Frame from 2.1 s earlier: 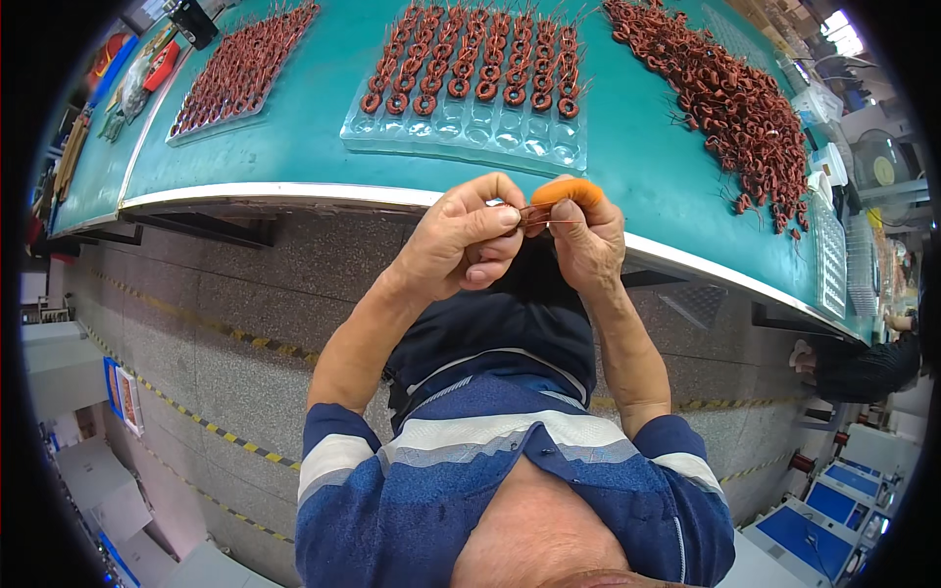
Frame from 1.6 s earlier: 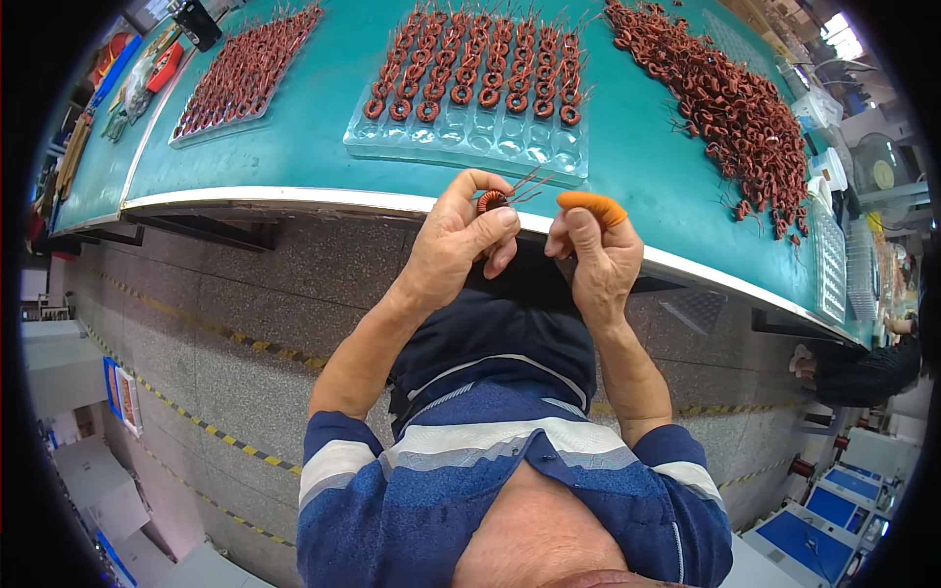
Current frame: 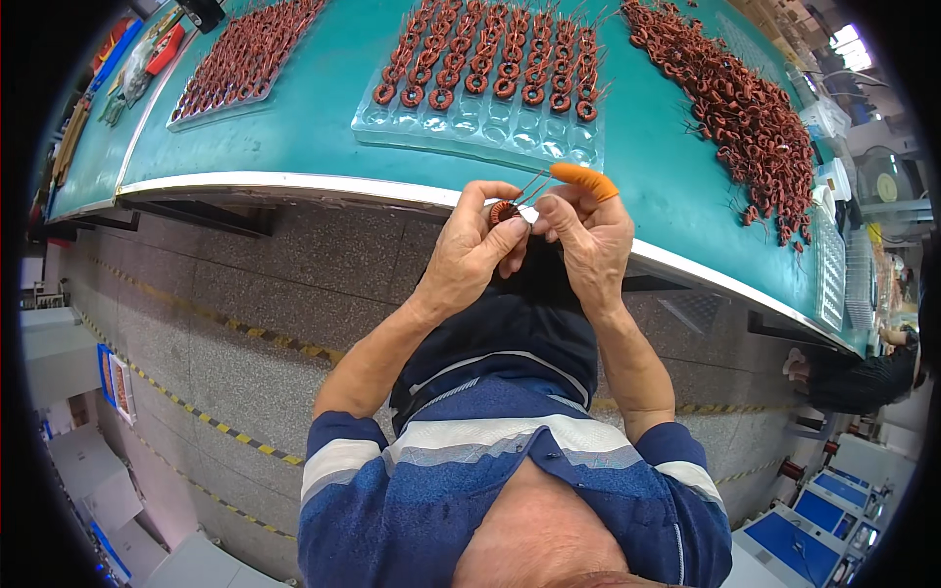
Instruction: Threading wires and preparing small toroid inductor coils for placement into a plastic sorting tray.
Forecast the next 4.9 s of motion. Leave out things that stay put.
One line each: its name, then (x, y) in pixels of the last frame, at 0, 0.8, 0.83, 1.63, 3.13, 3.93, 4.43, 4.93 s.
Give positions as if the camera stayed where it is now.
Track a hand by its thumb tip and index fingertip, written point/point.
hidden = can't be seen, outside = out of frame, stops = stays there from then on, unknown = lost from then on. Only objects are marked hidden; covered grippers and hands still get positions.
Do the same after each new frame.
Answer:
copper-wound toroid coil: (503, 215) (499, 142) (500, 124) hidden hidden hidden hidden hidden
copper-wound toroid coil: hidden hidden hidden hidden (610, 158) (579, 181) (571, 180) (562, 175)
left hand: (521, 219)/(520, 197) (486, 210)/(481, 171) (484, 211)/(478, 172) (465, 250)/(475, 228) (605, 180)/(602, 119) (600, 201)/(606, 162) (594, 190)/(596, 161) (579, 179)/(583, 167)
right hand: (546, 198)/(555, 173) (534, 130)/(528, 115) (535, 112)/(529, 99) (637, 31)/(638, 15) (649, 126)/(644, 141) (619, 160)/(603, 156) (632, 179)/(637, 174) (610, 191)/(626, 180)

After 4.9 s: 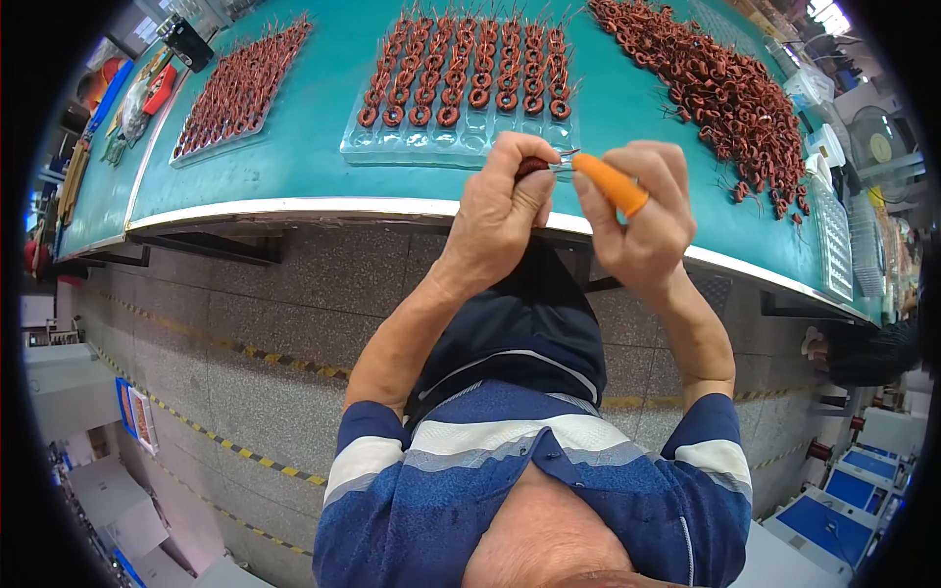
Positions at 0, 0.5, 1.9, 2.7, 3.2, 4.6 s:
copper-wound toroid coil: (531, 171) (518, 188) (516, 198) (512, 208) (521, 204) (515, 211)
left hand: (549, 173)/(551, 161) (530, 193)/(534, 172) (495, 169)/(538, 201) (526, 205)/(534, 201) (536, 213)/(528, 178) (525, 210)/(533, 200)
right hand: (578, 179)/(590, 165) (591, 150)/(567, 149) (576, 188)/(567, 179) (617, 170)/(597, 163) (560, 196)/(545, 211) (546, 197)/(557, 176)

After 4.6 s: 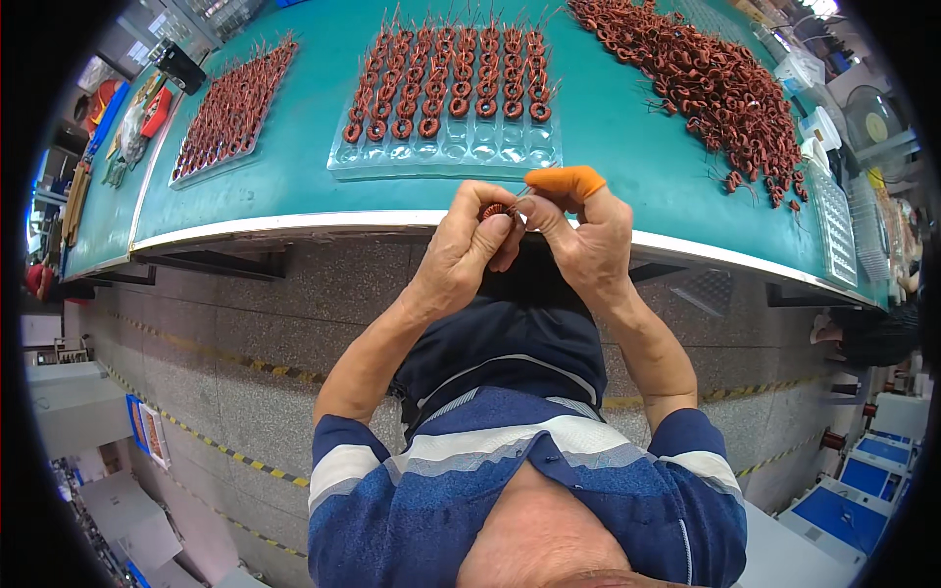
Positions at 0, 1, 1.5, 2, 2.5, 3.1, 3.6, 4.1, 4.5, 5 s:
copper-wound toroid coil: (497, 216) (483, 204) (476, 185) (458, 126) stops
copper-wound toroid coil: hidden hidden hidden hidden hidden hidden (577, 146) (511, 193) (495, 182) (503, 196)
left hand: (505, 215)/(514, 204) (491, 195)/(505, 194) (467, 197)/(465, 175) (459, 223)/(461, 210) (431, 264)/(434, 257) (454, 262)/(458, 259) (533, 211)/(518, 157) (508, 189)/(517, 179) (506, 194)/(503, 164) (514, 206)/(517, 186)
right hand: (525, 200)/(535, 179) (535, 183)/(528, 184) (503, 160)/(504, 153) (474, 93)/(471, 69) (698, 152)/(716, 144) (663, 102)/(652, 89) (581, 133)/(583, 104) (546, 164)/(544, 141) (552, 177)/(552, 162) (570, 164)/(549, 174)

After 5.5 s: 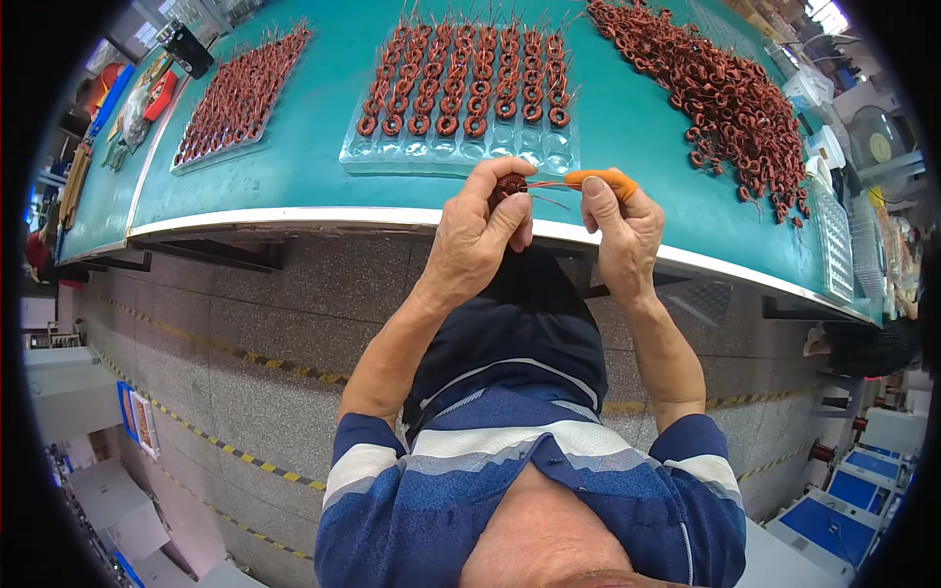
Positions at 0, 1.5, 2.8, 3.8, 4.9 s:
copper-wound toroid coil: (510, 187) (503, 207) (527, 224) (517, 213) (493, 196)
left hand: (523, 194)/(528, 173) (515, 206)/(525, 204) (536, 241)/(535, 206) (529, 217)/(532, 201) (514, 192)/(519, 192)
right hand: (589, 180)/(572, 185) (569, 183)/(563, 176) (559, 206)/(552, 220) (552, 200)/(553, 186) (588, 183)/(579, 175)

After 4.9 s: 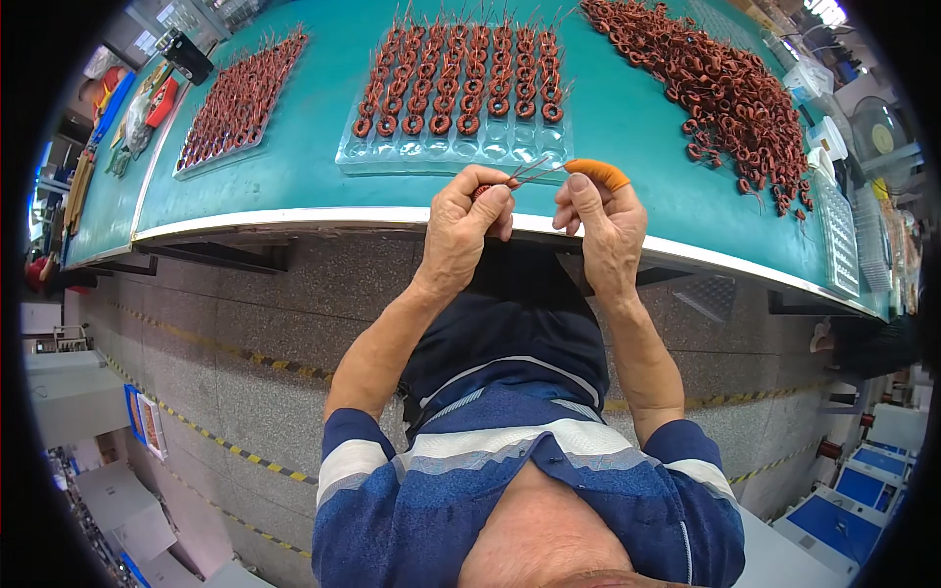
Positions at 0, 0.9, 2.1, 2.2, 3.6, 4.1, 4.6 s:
copper-wound toroid coil: (487, 193) (493, 204) (496, 126) stops
copper-wound toroid coil: hidden hidden hidden hidden (643, 126) (565, 196) (572, 215)
left hand: (505, 188)/(511, 187) (511, 206)/(509, 183) (454, 239)/(462, 223) (455, 241)/(463, 225) (539, 181)/(565, 178) (576, 208)/(592, 183) (588, 231)/(599, 188)
right hand: (578, 177)/(570, 168) (574, 182)/(571, 160) (674, 125)/(685, 111) (679, 136)/(690, 123) (682, 141)/(679, 121) (621, 186)/(610, 165) (611, 188)/(601, 178)

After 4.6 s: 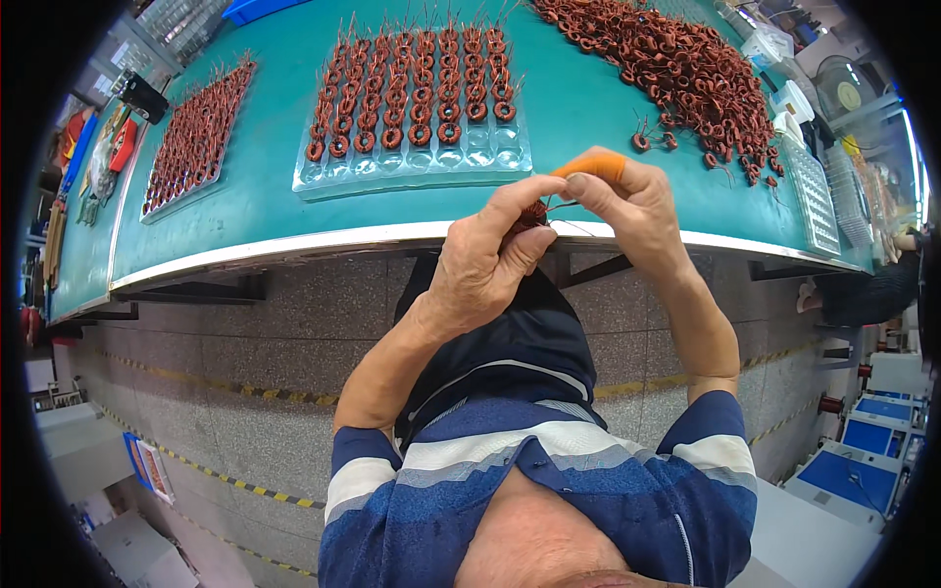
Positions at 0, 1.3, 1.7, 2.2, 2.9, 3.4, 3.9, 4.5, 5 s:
copper-wound toroid coil: (531, 216) (482, 198) (483, 209) (480, 222) (466, 216) (466, 209) (476, 202) (478, 243) (464, 222)
left hand: (549, 230)/(555, 184) (505, 210)/(505, 175) (493, 209)/(500, 202) (491, 226)/(514, 211) (486, 217)/(501, 208) (484, 208)/(500, 209) (497, 209)/(482, 172) (481, 275)/(483, 230) (483, 233)/(464, 207)
right hand: (568, 183)/(558, 173) (570, 175)/(547, 189) (548, 180)/(537, 179) (537, 209)/(551, 197) (528, 185)/(532, 188) (524, 173)/(522, 170) (523, 189)/(512, 203) (505, 210)/(504, 224) (502, 227)/(514, 227)

